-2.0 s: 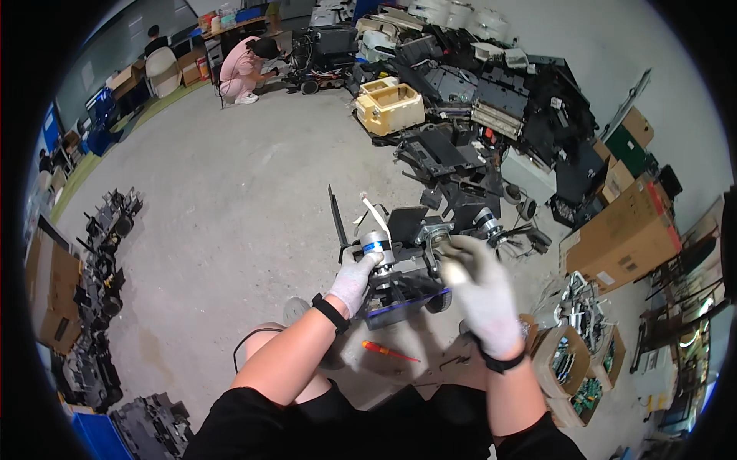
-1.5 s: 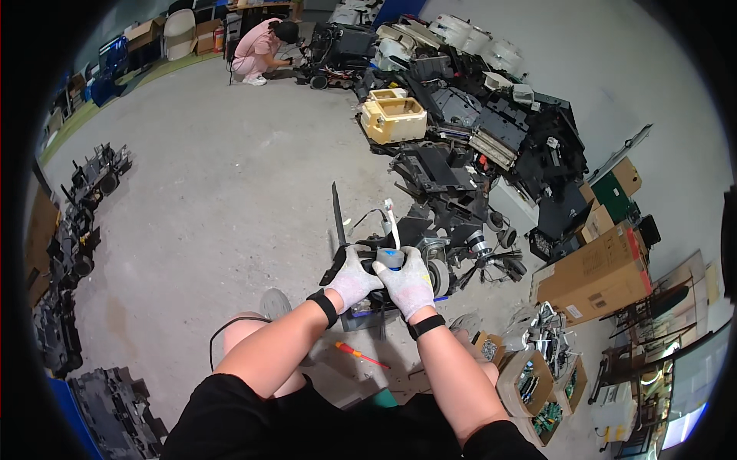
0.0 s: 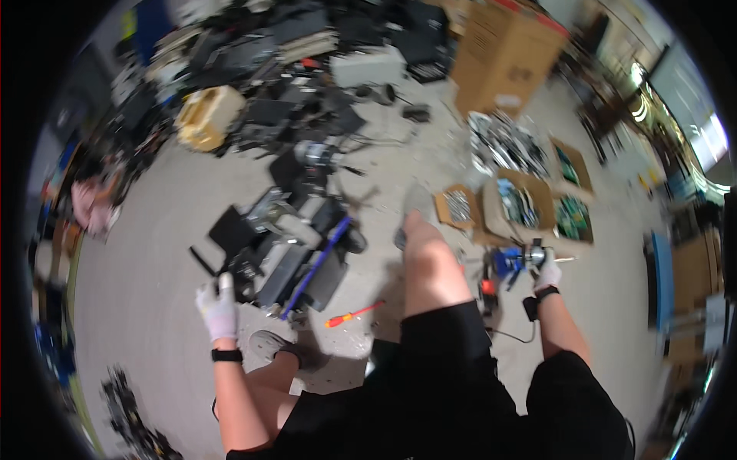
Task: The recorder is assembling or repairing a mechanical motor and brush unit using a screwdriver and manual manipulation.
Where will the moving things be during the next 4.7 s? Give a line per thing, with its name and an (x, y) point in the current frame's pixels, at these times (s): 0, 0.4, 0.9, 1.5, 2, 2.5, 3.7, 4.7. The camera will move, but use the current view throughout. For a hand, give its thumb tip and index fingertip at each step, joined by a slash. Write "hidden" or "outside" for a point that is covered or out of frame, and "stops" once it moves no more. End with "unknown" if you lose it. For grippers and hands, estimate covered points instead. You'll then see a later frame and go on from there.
silver motor with blue label and white cable: (537, 255) (516, 336) (504, 344) (511, 349) (511, 349) (511, 349) (511, 349) hidden
black sweeper chassis with blue strip and side brush: (282, 247) (305, 234) (305, 223) (294, 232) (289, 246) (298, 236) (309, 224) (284, 225)
thin dark hex key: hidden hidden hidden hidden (611, 158) (402, 143) hidden hidden
left hand: (228, 276)/(222, 279) (214, 268)/(207, 276) (216, 270)/(222, 277) (224, 268)/(229, 281) (228, 260)/(229, 266) (221, 259)/(224, 260) (199, 268)/(205, 266) (207, 247)/(213, 256)
right hand: (550, 248)/(544, 252) (513, 332)/(515, 338) (503, 338)/(505, 342) (524, 340)/(515, 341) (614, 170)/(610, 152) (427, 119)/(418, 126) (333, 190)/(328, 202) (349, 196)/(346, 193)

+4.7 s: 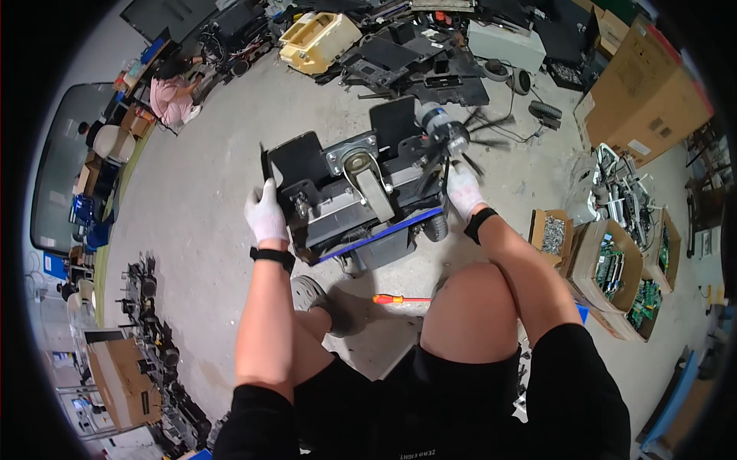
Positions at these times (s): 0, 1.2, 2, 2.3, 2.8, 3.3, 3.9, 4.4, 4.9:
left hand: (268, 183)/(271, 195) (264, 156)/(257, 157) (431, 131)/(406, 115) (440, 135)/(414, 118) stops
right hand: (447, 178)/(445, 173) (443, 189)/(444, 189) (462, 183)/(458, 188) (466, 194)/(464, 193) (473, 191)/(465, 186) (470, 187)/(462, 181) (469, 183)/(468, 193) (471, 187)/(471, 192) (474, 194)/(470, 188)

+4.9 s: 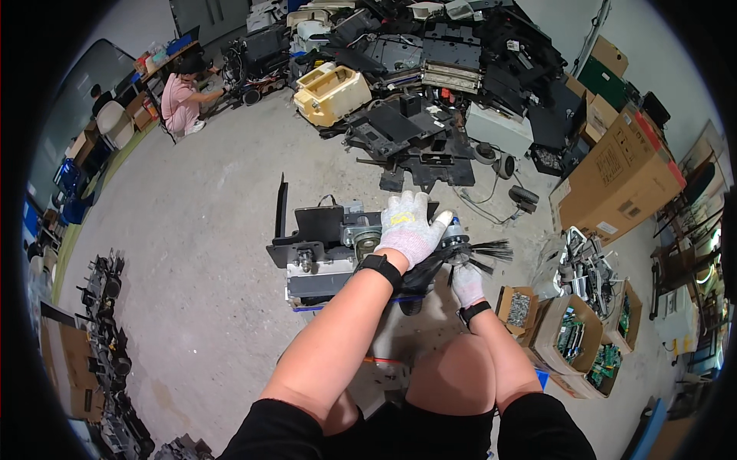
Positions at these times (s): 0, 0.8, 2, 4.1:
left hand: (445, 216)/(422, 198) (447, 237)/(423, 204) (452, 231)/(429, 206) (440, 232)/(420, 209)
right hand: (453, 268)/(450, 262) (453, 261)/(444, 256) (458, 262)/(453, 258) (471, 257)/(479, 258)

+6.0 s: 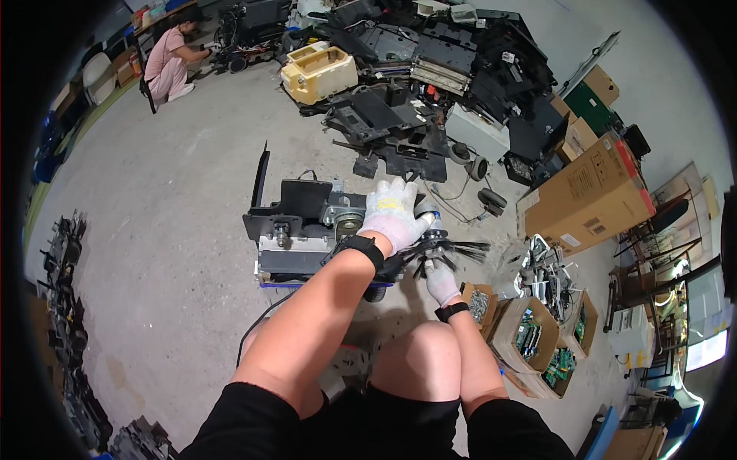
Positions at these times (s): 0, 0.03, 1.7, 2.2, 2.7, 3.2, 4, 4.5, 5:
right hand: (423, 263)/(426, 262) (425, 262)/(425, 261) (423, 256)/(417, 253) (419, 266)/(419, 258) (416, 264)/(414, 258) (413, 264)/(411, 261) (423, 256)/(416, 257) (415, 254)/(411, 256) (426, 248)/(428, 250)

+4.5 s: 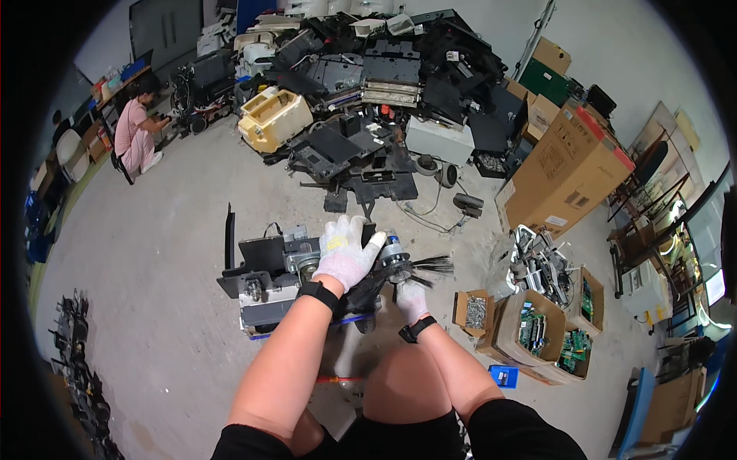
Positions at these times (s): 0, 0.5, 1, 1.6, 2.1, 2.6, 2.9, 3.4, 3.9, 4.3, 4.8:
right hand: (393, 279)/(390, 282) (401, 272)/(405, 273) (400, 281)/(397, 282) (389, 290)/(379, 283) (384, 288)/(374, 279) (389, 285)/(380, 275) (391, 285)/(382, 277) (396, 288)/(387, 281) (398, 287)/(391, 284) stops

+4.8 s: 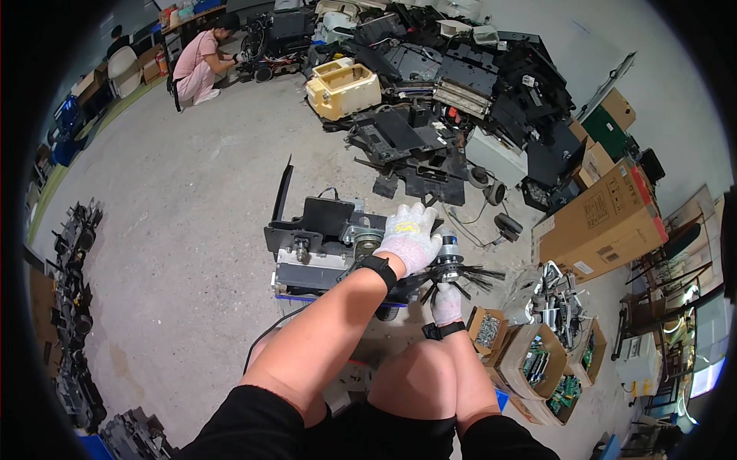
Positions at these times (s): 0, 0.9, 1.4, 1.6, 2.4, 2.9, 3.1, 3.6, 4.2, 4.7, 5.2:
right hand: (434, 287)/(431, 283) (441, 292)/(435, 282) (427, 282)/(423, 278) (424, 283)/(422, 287) (417, 269)/(414, 264) (417, 277)/(415, 277) (417, 278)/(415, 278) (428, 282)/(425, 278) (425, 281)/(425, 275) (426, 278)/(424, 274) (424, 286)/(422, 280)

